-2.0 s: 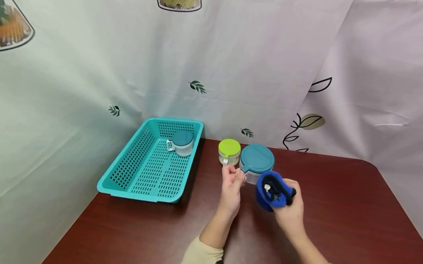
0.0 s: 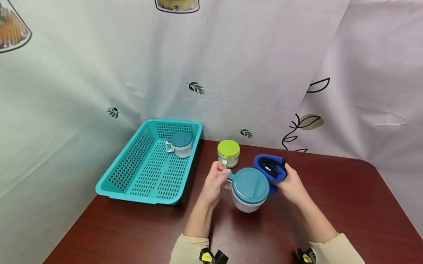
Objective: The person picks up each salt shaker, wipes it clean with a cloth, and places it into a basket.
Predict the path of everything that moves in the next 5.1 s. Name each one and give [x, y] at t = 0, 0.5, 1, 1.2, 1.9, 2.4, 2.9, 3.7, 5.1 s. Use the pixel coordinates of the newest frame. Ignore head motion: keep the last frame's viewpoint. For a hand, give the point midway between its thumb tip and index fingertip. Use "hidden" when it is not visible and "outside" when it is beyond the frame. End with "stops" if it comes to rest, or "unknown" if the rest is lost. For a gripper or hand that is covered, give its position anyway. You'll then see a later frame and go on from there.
salt shaker with teal lid: [249, 190] [251, 199] [252, 200] [255, 203] [247, 197] [238, 184] [236, 176] [234, 171] [247, 160]
blue cloth: [270, 170] [261, 169] [262, 170] [256, 172] [264, 175] [269, 179] [270, 181] [265, 189] [248, 191]
left hand: [222, 173] [224, 176] [227, 175] [230, 178] [224, 172] [212, 164] [205, 163] [203, 164] [223, 166]
right hand: [268, 171] [261, 174] [259, 173] [253, 176] [264, 178] [268, 178] [269, 180] [263, 188] [247, 192]

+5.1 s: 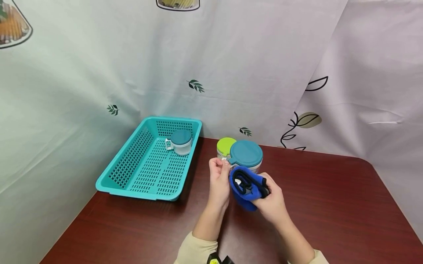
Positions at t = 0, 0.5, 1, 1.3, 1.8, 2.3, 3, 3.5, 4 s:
salt shaker with teal lid: [246, 157] [241, 156] [247, 158] [246, 160] [243, 162] [243, 166] [249, 174] [262, 200] [263, 197]
blue cloth: [247, 188] [254, 186] [254, 189] [259, 191] [270, 186] [275, 178] [277, 167] [259, 170] [261, 167]
left hand: [222, 163] [219, 163] [222, 164] [220, 165] [217, 166] [218, 168] [222, 172] [235, 176] [235, 174]
right hand: [246, 188] [254, 185] [254, 186] [260, 188] [272, 184] [277, 174] [277, 166] [259, 174] [260, 175]

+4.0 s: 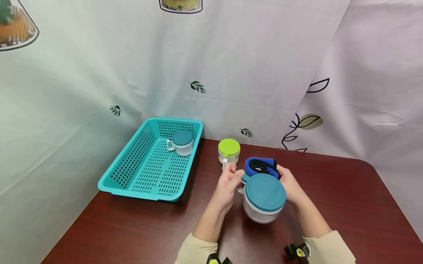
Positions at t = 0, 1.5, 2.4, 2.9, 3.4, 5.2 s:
salt shaker with teal lid: [264, 198] [241, 169] [253, 160] [249, 158] [244, 163] [268, 198]
blue cloth: [262, 168] [271, 188] [253, 191] [258, 188] [268, 188] [266, 166]
left hand: [237, 175] [212, 161] [228, 166] [226, 166] [219, 166] [238, 177]
right hand: [261, 176] [272, 188] [254, 190] [259, 187] [270, 185] [272, 169]

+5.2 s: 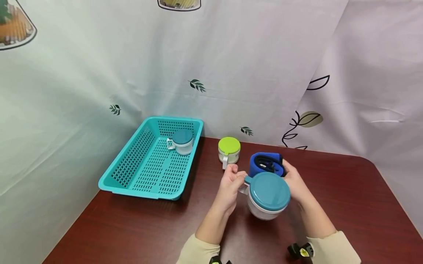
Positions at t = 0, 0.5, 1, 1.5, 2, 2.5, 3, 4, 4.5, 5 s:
salt shaker with teal lid: [268, 196] [255, 190] [252, 184] [249, 180] [247, 179] [250, 181] [250, 175] [247, 174] [252, 174] [215, 135]
blue cloth: [266, 164] [267, 172] [269, 172] [263, 169] [260, 167] [266, 165] [260, 186] [256, 187] [259, 190] [318, 165]
left hand: [238, 176] [234, 175] [233, 173] [230, 172] [229, 171] [229, 173] [227, 173] [224, 170] [226, 169] [181, 127]
right hand: [272, 167] [265, 164] [269, 163] [265, 158] [260, 155] [267, 153] [267, 176] [262, 176] [268, 183] [328, 162]

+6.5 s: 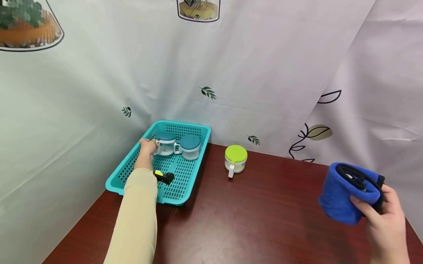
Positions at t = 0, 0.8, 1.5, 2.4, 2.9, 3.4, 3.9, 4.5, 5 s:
blue cloth: [349, 193] [352, 196] [337, 188] [325, 180] [295, 181] [287, 180] [271, 187] [275, 188] [281, 183]
salt shaker with green lid: [235, 158] [235, 158] [235, 158] [250, 170] [257, 166] [267, 158] [272, 158] [273, 156] [265, 156]
left hand: [146, 140] [150, 133] [226, 159] [235, 177] [242, 169] [250, 162] [255, 163] [257, 163] [247, 160]
right hand: [362, 191] [364, 193] [345, 189] [330, 179] [299, 179] [287, 178] [263, 187] [262, 188] [268, 190]

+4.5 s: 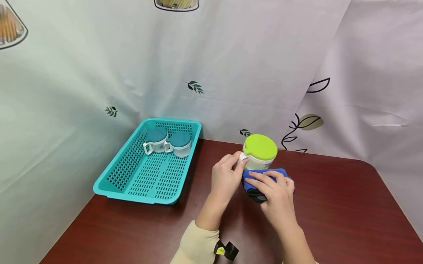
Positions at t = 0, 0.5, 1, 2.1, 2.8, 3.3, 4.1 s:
blue cloth: [264, 184] [268, 179] [273, 178] [281, 180] [287, 179] [289, 183] [276, 184]
salt shaker with green lid: [259, 152] [251, 152] [250, 155] [251, 165] [254, 168] [254, 170] [250, 166]
left hand: [244, 159] [235, 156] [231, 156] [230, 160] [232, 163] [233, 165] [229, 168]
right hand: [250, 184] [255, 187] [268, 182] [284, 183] [288, 178] [289, 176] [282, 176]

